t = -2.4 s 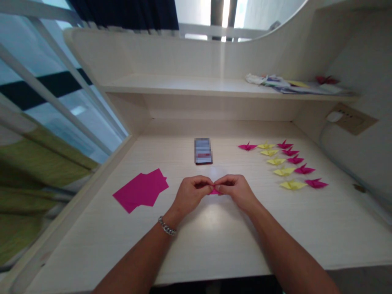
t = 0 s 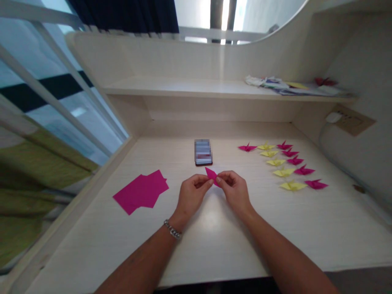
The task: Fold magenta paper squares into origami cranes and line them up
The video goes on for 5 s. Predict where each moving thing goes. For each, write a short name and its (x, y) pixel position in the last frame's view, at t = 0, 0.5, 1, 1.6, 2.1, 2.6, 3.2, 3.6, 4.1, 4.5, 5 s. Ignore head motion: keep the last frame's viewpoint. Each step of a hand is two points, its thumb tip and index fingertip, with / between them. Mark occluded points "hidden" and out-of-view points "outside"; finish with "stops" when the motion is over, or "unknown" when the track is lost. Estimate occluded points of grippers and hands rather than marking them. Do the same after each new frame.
left hand: (214, 183)/(212, 181) (213, 181)/(213, 181) (212, 182)/(212, 181) (212, 182)/(212, 181) (212, 182)/(213, 180) (211, 180)/(210, 179) (211, 180)/(210, 177) (210, 180)/(210, 176) (211, 181)/(211, 181) (212, 183)/(214, 180) (213, 186)/(221, 180)

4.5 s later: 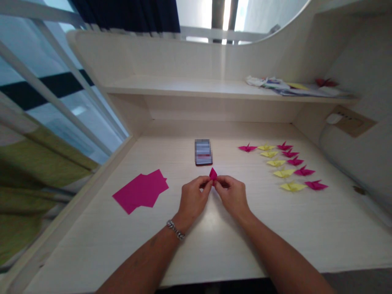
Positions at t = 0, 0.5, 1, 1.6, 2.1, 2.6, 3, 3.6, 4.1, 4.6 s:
magenta origami paper: (213, 176) (218, 172) (216, 176) (215, 175) (213, 182) (213, 185) (214, 189) (216, 192) (218, 196) (213, 183)
left hand: (212, 183)/(214, 180) (213, 186)/(221, 180) (216, 183)/(215, 179) (214, 182)/(216, 179) (212, 180)/(212, 176) (215, 183)/(214, 182) (217, 186)/(216, 185) (219, 188)/(219, 189) (223, 193)/(221, 193) (215, 183)/(213, 183)
right hand: (217, 182)/(212, 179) (217, 179)/(217, 176) (218, 178)/(217, 177) (218, 178)/(215, 177) (215, 181)/(213, 181) (216, 182)/(214, 183) (214, 180)/(214, 182) (217, 179)/(217, 182) (217, 182)/(221, 177) (213, 184)/(215, 181)

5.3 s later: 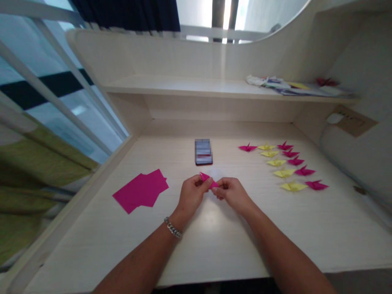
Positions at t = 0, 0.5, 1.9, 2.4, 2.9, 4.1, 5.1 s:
magenta origami paper: (209, 181) (217, 192) (215, 186) (214, 187) (215, 188) (211, 181) (213, 184)
left hand: (213, 180)/(212, 183) (218, 187)/(217, 189) (216, 188)/(215, 185) (213, 189)/(215, 188) (215, 187)/(215, 185) (212, 183)/(206, 179) (213, 185)/(213, 182)
right hand: (211, 188)/(215, 191) (219, 180)/(221, 183) (217, 188)/(217, 184) (219, 187)/(218, 184) (216, 188)/(217, 185) (211, 187)/(216, 178) (214, 185)/(212, 184)

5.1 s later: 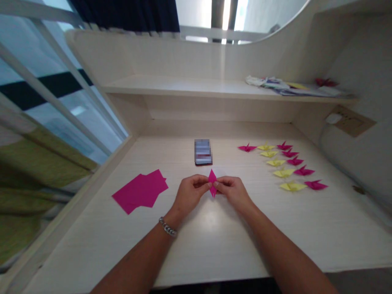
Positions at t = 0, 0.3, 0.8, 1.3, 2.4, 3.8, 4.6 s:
magenta origami paper: (213, 184) (214, 189) (214, 194) (214, 194) (213, 188) (211, 179) (213, 179)
left hand: (213, 185)/(212, 182) (213, 188)/(213, 185) (213, 191)/(214, 188) (213, 188)/(214, 187) (216, 189)/(216, 193) (215, 186)/(213, 182) (213, 183)/(213, 181)

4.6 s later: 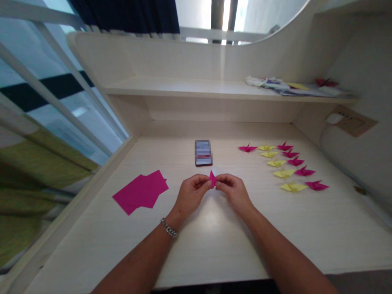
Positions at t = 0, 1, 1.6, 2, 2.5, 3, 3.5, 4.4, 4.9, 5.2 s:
magenta origami paper: (213, 180) (214, 187) (218, 190) (211, 183) (207, 185) (211, 180) (211, 181) (213, 187) (212, 193) (212, 195)
left hand: (213, 183)/(213, 181) (216, 187)/(209, 182) (220, 192)/(214, 185) (214, 185)/(208, 177) (211, 180)/(210, 185) (212, 181)/(211, 179) (211, 181)/(211, 179) (214, 184)/(215, 185) (214, 190)/(215, 192) (216, 191)/(216, 193)
right hand: (215, 183)/(214, 181) (215, 183)/(218, 177) (216, 182)/(217, 184) (212, 185)/(214, 187) (211, 189)/(211, 191) (213, 185)/(214, 187) (215, 183)/(214, 183) (216, 185)/(214, 180) (215, 191)/(215, 187) (219, 194)/(216, 193)

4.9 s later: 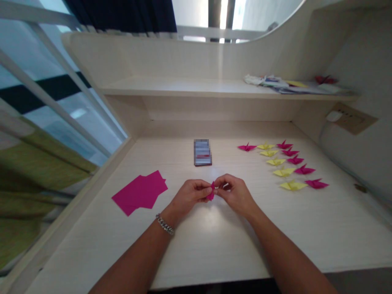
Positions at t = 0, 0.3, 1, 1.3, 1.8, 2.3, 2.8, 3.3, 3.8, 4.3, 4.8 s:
magenta origami paper: (211, 193) (211, 195) (212, 188) (211, 185) (210, 183) (211, 184) (213, 188) (212, 191) (212, 182) stops
left hand: (213, 190)/(214, 192) (215, 191)/(215, 193) (214, 188)/(215, 186) (213, 185)/(212, 184) (214, 183)/(213, 184) (213, 183)/(212, 179) (213, 186)/(208, 182) (214, 186)/(213, 190) (209, 178)/(209, 181) (210, 183)/(206, 175) (212, 186)/(211, 178)
right hand: (214, 190)/(214, 187) (218, 193)/(215, 192) (218, 187)/(212, 188) (216, 186)/(211, 184) (216, 184)/(213, 184) (213, 184)/(213, 186) (215, 185)/(215, 187) (214, 186)/(213, 187) (219, 180)/(216, 181) (218, 181)/(216, 181) (220, 183)/(215, 178)

